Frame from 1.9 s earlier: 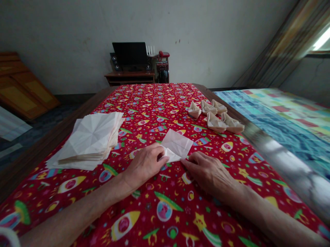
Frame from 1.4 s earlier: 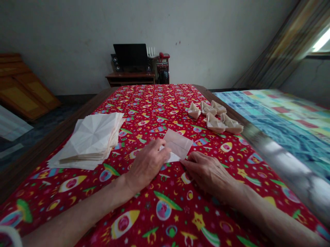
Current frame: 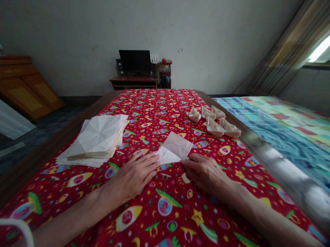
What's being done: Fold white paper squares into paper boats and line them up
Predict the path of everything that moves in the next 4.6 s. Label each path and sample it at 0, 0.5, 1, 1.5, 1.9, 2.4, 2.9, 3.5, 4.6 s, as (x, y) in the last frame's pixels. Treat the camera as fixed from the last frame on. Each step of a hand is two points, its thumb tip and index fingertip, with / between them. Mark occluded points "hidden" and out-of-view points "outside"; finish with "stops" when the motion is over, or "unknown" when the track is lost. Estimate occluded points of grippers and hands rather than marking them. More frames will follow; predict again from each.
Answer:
white folded paper square: (174, 150) (175, 148) (177, 156) (174, 154) (171, 152) stops
left hand: (156, 172)/(163, 165) (167, 165)/(172, 163) (162, 156)/(169, 157) (159, 168)/(172, 162) (158, 168)/(171, 162) (159, 170)/(173, 161) (162, 171)/(173, 159) (167, 164)/(173, 152) (168, 164)/(174, 161)
right hand: (188, 168)/(184, 170) (189, 145)/(187, 137) (186, 177)/(183, 178) (186, 174)/(177, 168) (180, 159)/(185, 167) (178, 157)/(185, 162) stops

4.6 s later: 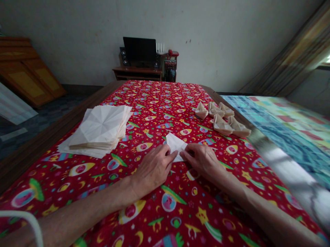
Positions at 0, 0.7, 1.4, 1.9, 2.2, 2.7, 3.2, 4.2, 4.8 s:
white folded paper square: (176, 146) (177, 146) (179, 150) (181, 149) (182, 150) (181, 150) (179, 151) (178, 146) (178, 150)
left hand: (172, 160)/(178, 157) (175, 164)/(181, 157) (170, 172)/(177, 161) (179, 156)/(175, 153) (178, 156)/(185, 136) (177, 154)/(182, 138) (175, 142)/(175, 143) (176, 164)/(186, 153) (172, 142)/(172, 144)
right hand: (183, 153)/(190, 159) (185, 150)/(184, 145) (200, 179)/(188, 166) (189, 156)/(191, 156) (193, 156)/(196, 152) (193, 155)/(195, 154) (190, 159)/(193, 162) (190, 174)/(185, 156) (192, 157)/(193, 160)

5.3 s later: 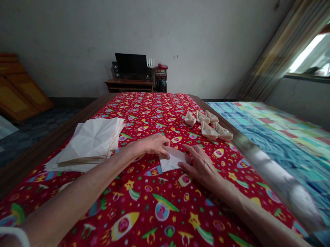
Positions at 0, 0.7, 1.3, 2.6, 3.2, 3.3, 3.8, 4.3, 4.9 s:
white folded paper square: (172, 158) (169, 147) (167, 153) (167, 150) (168, 151) (169, 152) (165, 152) (163, 151) (161, 144)
left hand: (168, 158)/(165, 150) (161, 146)/(160, 148) (158, 157)/(156, 161) (164, 170)/(176, 157) (166, 171)/(173, 159) (162, 170)/(169, 158) (148, 159)/(154, 153) (142, 155)/(149, 139) (165, 149)/(165, 146)
right hand: (182, 163)/(182, 148) (180, 149)/(182, 152) (182, 160)/(182, 166) (181, 154)/(186, 159) (180, 176)/(172, 160) (182, 175)/(174, 161) (173, 163)/(172, 161) (169, 155)/(168, 157) (170, 152)/(167, 153)

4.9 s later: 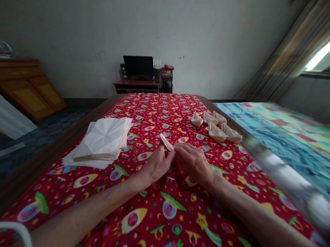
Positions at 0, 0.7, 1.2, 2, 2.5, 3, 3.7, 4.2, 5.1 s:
white folded paper square: (168, 144) (176, 150) (175, 157) stops
left hand: (172, 149)/(172, 146) (169, 145)/(172, 148) (169, 153)/(177, 151) (168, 156)/(178, 149) (169, 164)/(177, 162) (170, 164)/(177, 166) (165, 164)/(176, 170) (169, 156)/(171, 158) (167, 153)/(165, 158)
right hand: (177, 152)/(174, 153) (184, 148)/(181, 150) (185, 157)/(182, 157) (185, 158)/(182, 159) (185, 163)/(180, 159) (184, 165)/(178, 161) (182, 168)/(177, 162) (182, 158)/(184, 164) (182, 155)/(185, 158)

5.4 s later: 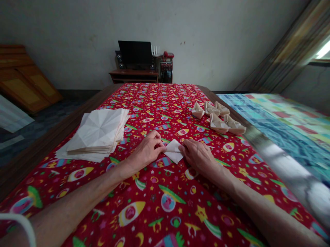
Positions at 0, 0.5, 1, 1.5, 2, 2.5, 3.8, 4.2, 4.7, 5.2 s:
left hand: (166, 147)/(163, 150) (164, 147)/(164, 145) (167, 157)/(176, 152) (165, 158)/(175, 153) (157, 157)/(168, 150) (166, 145)/(162, 150) (165, 147)/(168, 144) (160, 163)/(171, 163) (157, 164)/(170, 169) (164, 160)/(163, 161)
right hand: (181, 147)/(185, 151) (181, 147)/(184, 150) (181, 146)/(184, 150) (176, 161)/(169, 153) (183, 166)/(177, 153) (178, 153)/(176, 147) (179, 151)/(180, 150) (180, 151)/(179, 155) (181, 160)/(173, 159) (181, 163)/(173, 162)

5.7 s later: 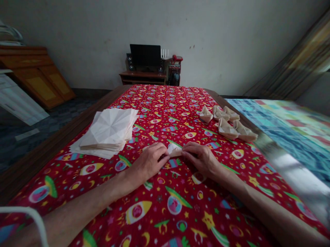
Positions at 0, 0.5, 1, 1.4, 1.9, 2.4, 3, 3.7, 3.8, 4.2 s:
left hand: (169, 157)/(168, 158) (167, 153)/(164, 157) (168, 153)/(164, 157) (167, 154)/(167, 151) (160, 162)/(178, 155) (157, 162)/(175, 157) (156, 161)/(172, 159) (158, 155)/(169, 150) (161, 155)/(169, 151) (166, 159)/(168, 150)
right hand: (183, 153)/(181, 157) (179, 149)/(182, 152) (179, 149)/(183, 151) (178, 149)/(183, 151) (181, 149)/(186, 152) (184, 151)/(189, 152) (182, 152)/(188, 151) (181, 152)/(175, 147) (180, 151)/(177, 150) (178, 149)/(177, 148)

